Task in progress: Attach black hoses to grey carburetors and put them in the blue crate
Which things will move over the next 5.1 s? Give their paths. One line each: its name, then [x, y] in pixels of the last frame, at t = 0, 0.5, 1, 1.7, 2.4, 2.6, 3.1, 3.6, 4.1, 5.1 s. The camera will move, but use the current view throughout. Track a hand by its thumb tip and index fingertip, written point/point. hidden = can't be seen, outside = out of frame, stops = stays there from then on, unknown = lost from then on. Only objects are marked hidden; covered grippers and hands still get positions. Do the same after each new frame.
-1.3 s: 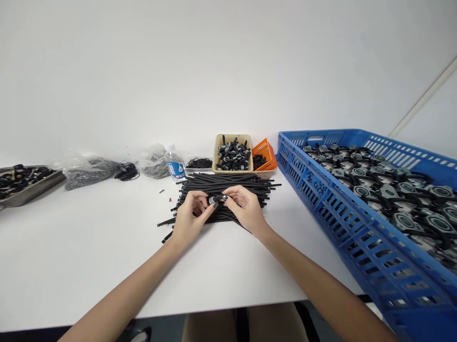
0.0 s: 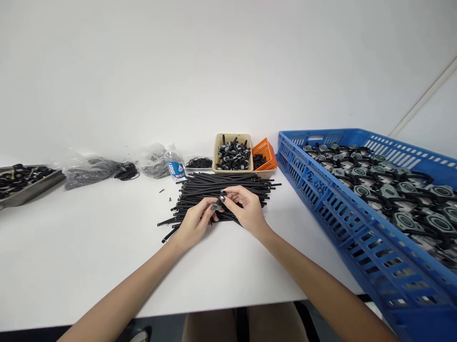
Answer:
metal cap with black elbow: [217, 203] [218, 206] [216, 207] [217, 210] [216, 210] [215, 210] [216, 210] [216, 210] [217, 208] [231, 191]
left hand: [215, 206]/[220, 204] [220, 215]/[214, 191] [219, 215]/[215, 194] [214, 214]/[215, 206] [216, 216]/[214, 199] [217, 216]/[215, 199] [217, 217]/[214, 199] [219, 217]/[216, 203] [220, 218]/[215, 195] [127, 215]/[122, 223]
right hand: [224, 198]/[221, 193] [221, 201]/[219, 196] [219, 204]/[215, 200] [218, 206]/[211, 202] [220, 207]/[214, 204] [219, 208]/[214, 204] [219, 208]/[215, 205] [218, 208]/[215, 205] [216, 209]/[214, 206] [231, 190]/[232, 191]

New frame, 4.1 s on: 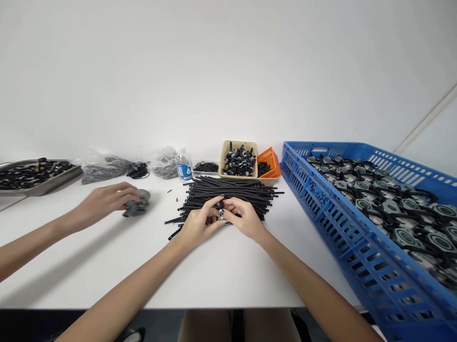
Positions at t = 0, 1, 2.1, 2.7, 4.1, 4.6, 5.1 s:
grey carburetor: [137, 202] [137, 202] [227, 244] [232, 235] [229, 235] stops
metal cap with black elbow: [221, 211] [235, 196] [241, 191] [237, 203] [233, 210] [231, 209] [230, 209]
left hand: [224, 221]/[221, 198] [137, 212]/[131, 219] [239, 269]/[232, 221] [239, 245]/[229, 217] [235, 240]/[227, 207] stops
right hand: [221, 212]/[219, 208] [236, 194]/[237, 195] [239, 190]/[237, 187] [235, 205]/[231, 202] [230, 211]/[229, 211] [229, 216]/[233, 210] [228, 213]/[227, 208]

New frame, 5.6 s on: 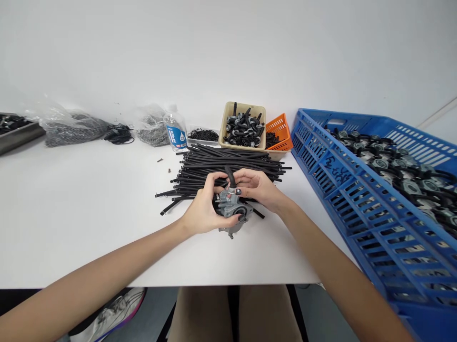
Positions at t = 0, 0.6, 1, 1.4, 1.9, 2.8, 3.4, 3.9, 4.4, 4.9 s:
right hand: [235, 192]/[230, 181] [237, 190]/[236, 184] [232, 192]/[227, 186] [238, 191]/[237, 186] [241, 190]/[240, 188] [232, 196]/[230, 190] [228, 193]/[232, 189] [230, 190]/[229, 190] [232, 190]/[226, 192] [234, 193]/[228, 194]

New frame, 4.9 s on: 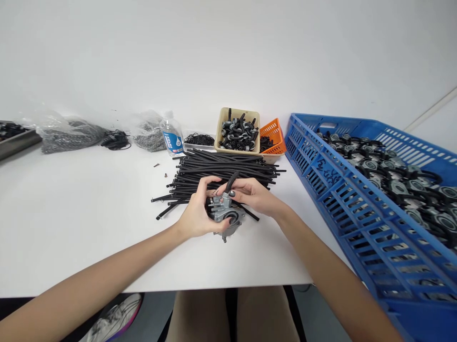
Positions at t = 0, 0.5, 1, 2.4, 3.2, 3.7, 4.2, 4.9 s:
grey carburetor: [226, 215] [227, 216] [226, 217] [224, 225] [225, 218] [224, 215] [228, 229] [207, 183]
metal cap with black elbow: [230, 184] [230, 187] [229, 188] [231, 190] [228, 185] [229, 182] [242, 196] [198, 151]
left hand: [230, 219]/[222, 182] [230, 220]/[223, 184] [230, 221]/[223, 184] [230, 230]/[226, 185] [223, 232]/[223, 176] [210, 211]/[233, 183] [218, 224]/[241, 202] [195, 178]/[206, 164]
right hand: [227, 197]/[223, 198] [226, 198]/[226, 197] [226, 198]/[222, 198] [231, 195]/[227, 195] [228, 195]/[225, 186] [236, 185]/[227, 182] [233, 174]/[230, 173] [310, 148]/[324, 123]

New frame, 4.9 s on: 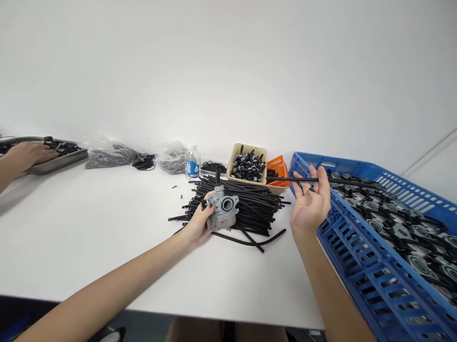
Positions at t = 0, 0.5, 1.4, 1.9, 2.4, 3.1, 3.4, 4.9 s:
grey carburetor: [222, 207] [211, 197] [210, 199] [208, 200] [205, 200] [202, 199] [208, 199] [218, 205]
metal cap with black elbow: [218, 180] [204, 172] [203, 174] [202, 176] [201, 175] [198, 175] [203, 171] [217, 178]
black hose: [314, 180] [283, 199] [262, 209] [260, 215] [258, 220] [257, 227] [246, 203] [210, 222]
left hand: [215, 202]/[221, 191] [210, 193]/[205, 187] [208, 194]/[201, 189] [208, 195]/[199, 191] [209, 201]/[194, 188] [208, 200]/[192, 187] [207, 197]/[202, 187] [210, 199]/[215, 193]
right hand: [310, 186]/[320, 167] [271, 191]/[261, 198] [229, 211]/[232, 216] [226, 212]/[234, 219] [223, 213]/[231, 222] [220, 215]/[226, 223] [223, 212]/[230, 210] [224, 216]/[233, 188]

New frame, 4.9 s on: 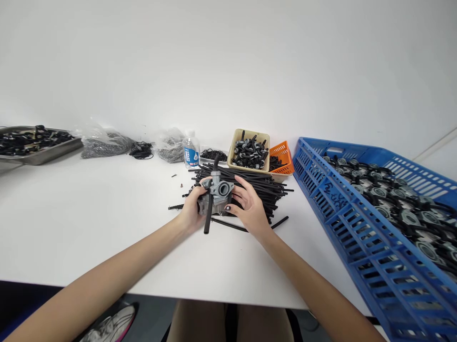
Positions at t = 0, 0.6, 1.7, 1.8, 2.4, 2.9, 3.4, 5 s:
grey carburetor: [217, 194] [208, 189] [207, 188] [208, 187] [209, 189] [216, 194] [220, 206] outside
metal cap with black elbow: [216, 165] [213, 163] [212, 161] [213, 161] [211, 160] [218, 166] [227, 176] hidden
black hose: [209, 211] [214, 192] [215, 191] [218, 194] [215, 194] [211, 201] [220, 223] hidden
left hand: [209, 187]/[215, 181] [208, 189]/[200, 175] [207, 188]/[200, 174] [206, 188]/[200, 174] [205, 187]/[201, 175] [208, 189]/[211, 181] [211, 179]/[230, 193] [218, 192]/[220, 176]
right hand: [224, 205]/[234, 176] [224, 207]/[223, 209] [229, 202]/[226, 203] [231, 201]/[228, 204] [230, 204]/[229, 203] [222, 203]/[229, 179] [241, 189]/[237, 176] unknown

